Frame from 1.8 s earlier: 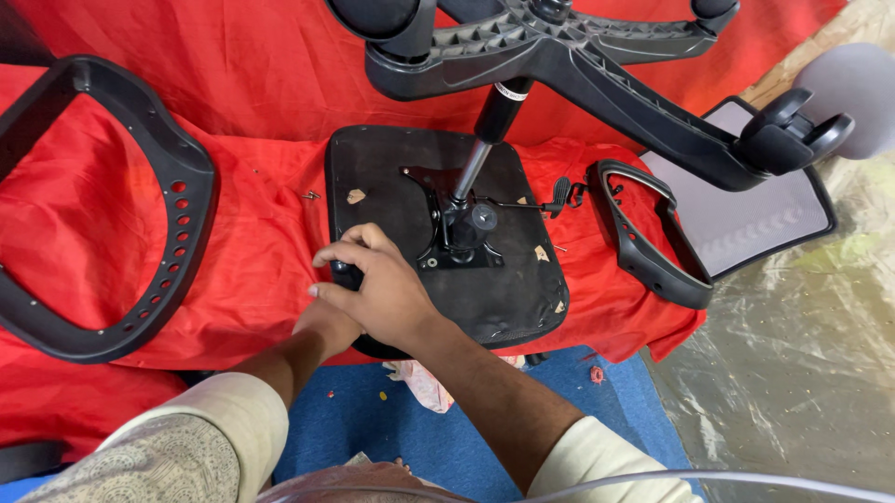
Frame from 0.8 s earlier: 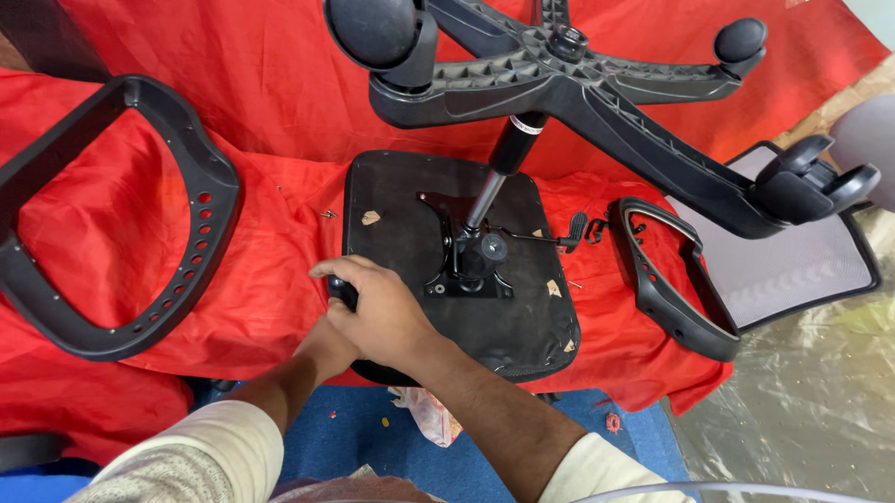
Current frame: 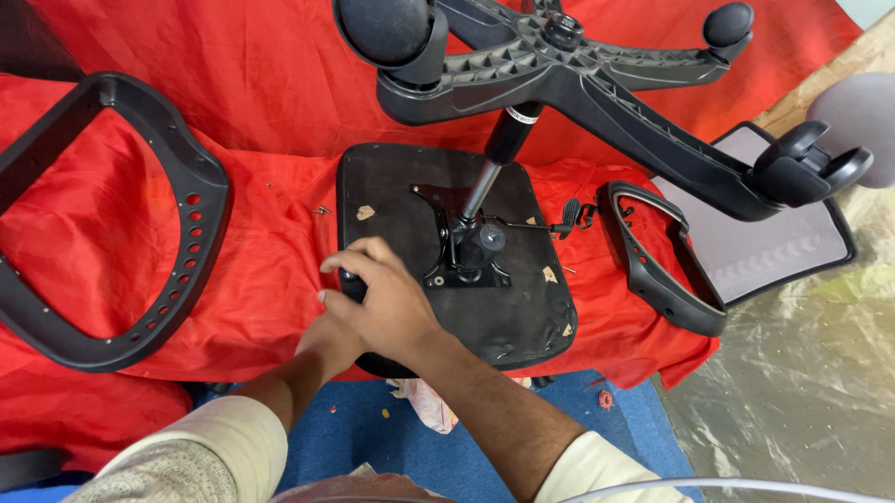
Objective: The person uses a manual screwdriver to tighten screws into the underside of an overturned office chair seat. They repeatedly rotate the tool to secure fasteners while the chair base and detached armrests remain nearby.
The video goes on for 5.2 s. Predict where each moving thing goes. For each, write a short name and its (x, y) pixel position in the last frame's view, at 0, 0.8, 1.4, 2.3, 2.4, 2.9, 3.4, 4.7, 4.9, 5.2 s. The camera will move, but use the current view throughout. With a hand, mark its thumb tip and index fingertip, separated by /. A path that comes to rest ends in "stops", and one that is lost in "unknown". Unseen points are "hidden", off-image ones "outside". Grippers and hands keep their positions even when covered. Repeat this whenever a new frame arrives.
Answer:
left hand: (359, 335)/(366, 320) (363, 345)/(358, 336) (361, 343)/(356, 339) (358, 335)/(355, 335) (360, 341)/(356, 334) (359, 339)/(360, 337) (363, 347)/(358, 338) (362, 347)/(359, 340) (365, 342)/(361, 314) (365, 353)/(362, 339)
right hand: (329, 298)/(325, 268) (326, 289)/(326, 244) (333, 287)/(336, 253) (333, 277)/(348, 250) (342, 277)/(344, 242) (330, 280)/(332, 246) (321, 287)/(316, 253) (339, 284)/(333, 244) (332, 290)/(323, 253) (324, 290)/(323, 243)

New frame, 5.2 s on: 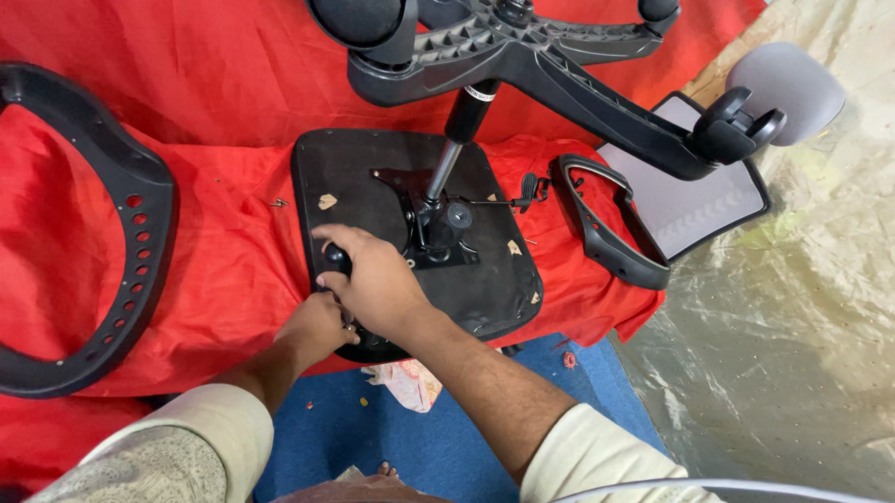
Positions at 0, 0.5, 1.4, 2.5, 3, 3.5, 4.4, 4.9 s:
left hand: (355, 341)/(350, 328) (352, 329)/(350, 324) (353, 327)/(343, 307) (351, 332)/(340, 324) (350, 332)/(347, 324) (352, 330)/(351, 326) (357, 318)/(350, 298) (352, 333)/(348, 318)
right hand: (321, 281)/(314, 233) (312, 286)/(314, 258) (330, 281)/(313, 246) (320, 277)/(306, 241) (324, 276)/(309, 239) (315, 279)/(310, 240) (322, 281)/(302, 244) (330, 273)/(319, 237)

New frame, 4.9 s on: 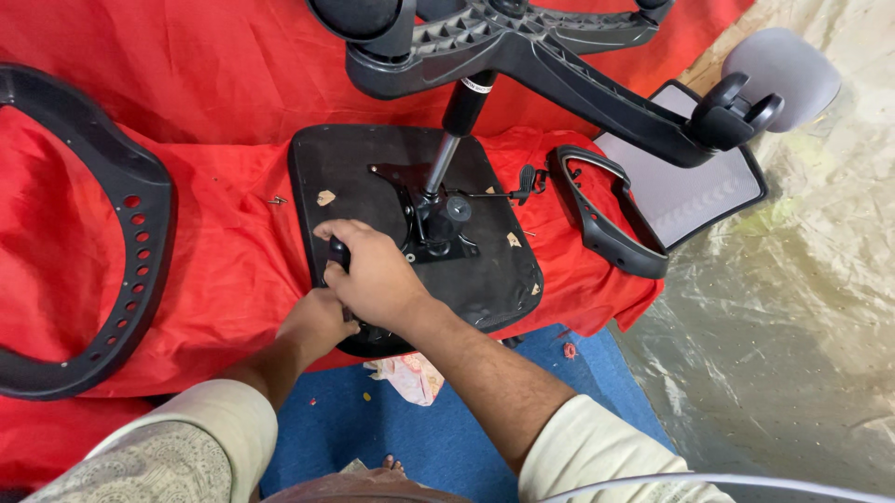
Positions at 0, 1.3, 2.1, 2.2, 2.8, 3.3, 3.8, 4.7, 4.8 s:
black-handled screwdriver: (340, 258) (332, 265) (326, 262) (329, 262) (371, 260) (394, 248) (391, 256) (372, 245) (369, 248)
small metal screw: hidden hidden hidden hidden (350, 317) (356, 305) stops
left hand: (354, 329)/(350, 315) (352, 324)/(344, 294) (356, 326)/(349, 306) (356, 325)/(353, 312) (349, 318)/(347, 314) (358, 308)/(355, 303) stops
right hand: (332, 268)/(320, 233) (322, 279)/(303, 246) (311, 278)/(305, 245) (312, 274)/(305, 241) (363, 255)/(364, 226) (397, 240)/(405, 215) (389, 244)/(404, 221) (362, 246)/(370, 215) (358, 247)/(365, 219)

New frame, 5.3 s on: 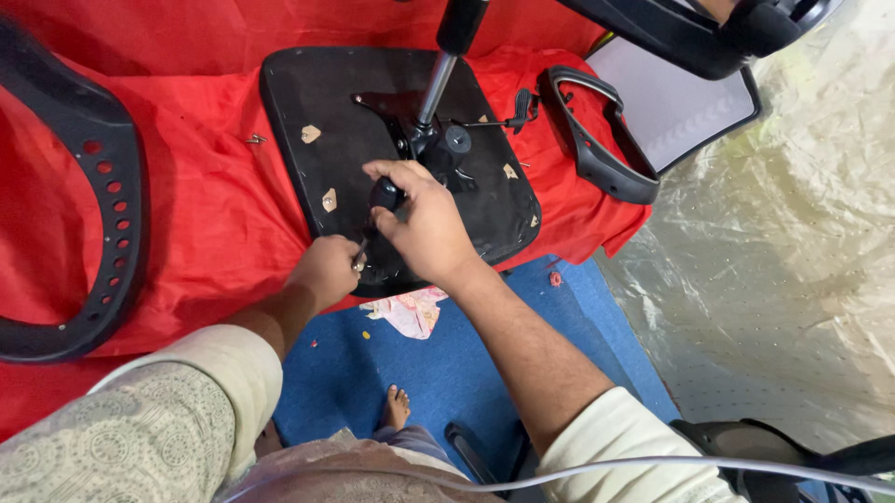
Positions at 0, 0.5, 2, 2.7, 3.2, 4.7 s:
black-handled screwdriver: (378, 212) (372, 223) (359, 230) (356, 231) (352, 229) (356, 216)
left hand: (359, 263)/(361, 260) (362, 282)/(354, 272) (359, 285)/(351, 278) (354, 284)/(350, 278) (354, 269)/(355, 267) (358, 293)/(356, 281)
right hand: (374, 212)/(366, 167) (360, 231)/(342, 188) (338, 244)/(332, 215) (334, 245)/(320, 206) (329, 244)/(325, 214) (339, 230)/(329, 180)

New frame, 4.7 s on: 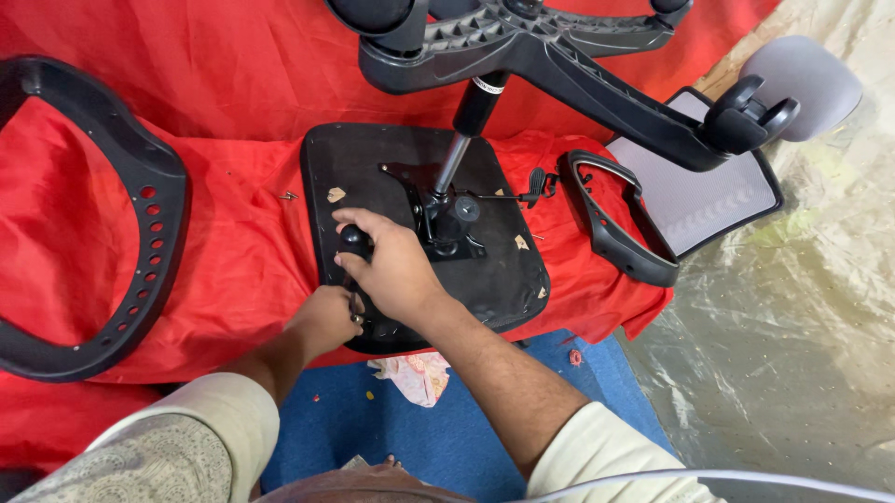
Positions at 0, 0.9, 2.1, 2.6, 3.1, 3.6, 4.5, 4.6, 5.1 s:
right hand: (339, 261)/(336, 218) (325, 269)/(328, 240) (336, 259)/(338, 228) (323, 259)/(325, 228) (321, 262)/(329, 233) (329, 263)/(323, 229) (338, 261)/(336, 230) (342, 261)/(338, 222) (338, 260)/(332, 229)

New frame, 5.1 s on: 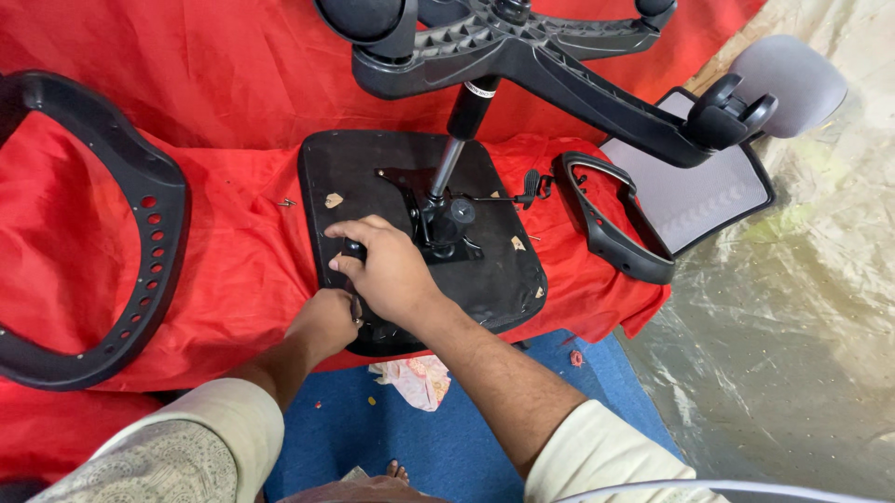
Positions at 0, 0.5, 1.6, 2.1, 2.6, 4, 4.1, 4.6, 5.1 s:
black-handled screwdriver: (354, 257) (353, 258) (336, 259) (365, 253) (396, 255) (392, 261) (394, 260) (404, 262) (411, 271)
small metal screw: (358, 321) hidden hidden (362, 314) (363, 304) (364, 309) (366, 311) (371, 309) (368, 315)
left hand: (359, 320)/(355, 320) (359, 323)/(354, 315) (357, 314)/(353, 306) (359, 317)/(356, 313) (363, 305)/(362, 298) (363, 310)/(367, 302) (363, 311)/(368, 304) (368, 311)/(374, 302) (367, 315)/(369, 310)
right hand: (335, 264)/(329, 233) (333, 269)/(334, 240) (325, 270)/(319, 243) (340, 255)/(347, 224) (392, 244)/(405, 221) (391, 265)/(383, 230) (391, 266)/(385, 231) (383, 262)/(388, 240) (401, 264)/(410, 239)

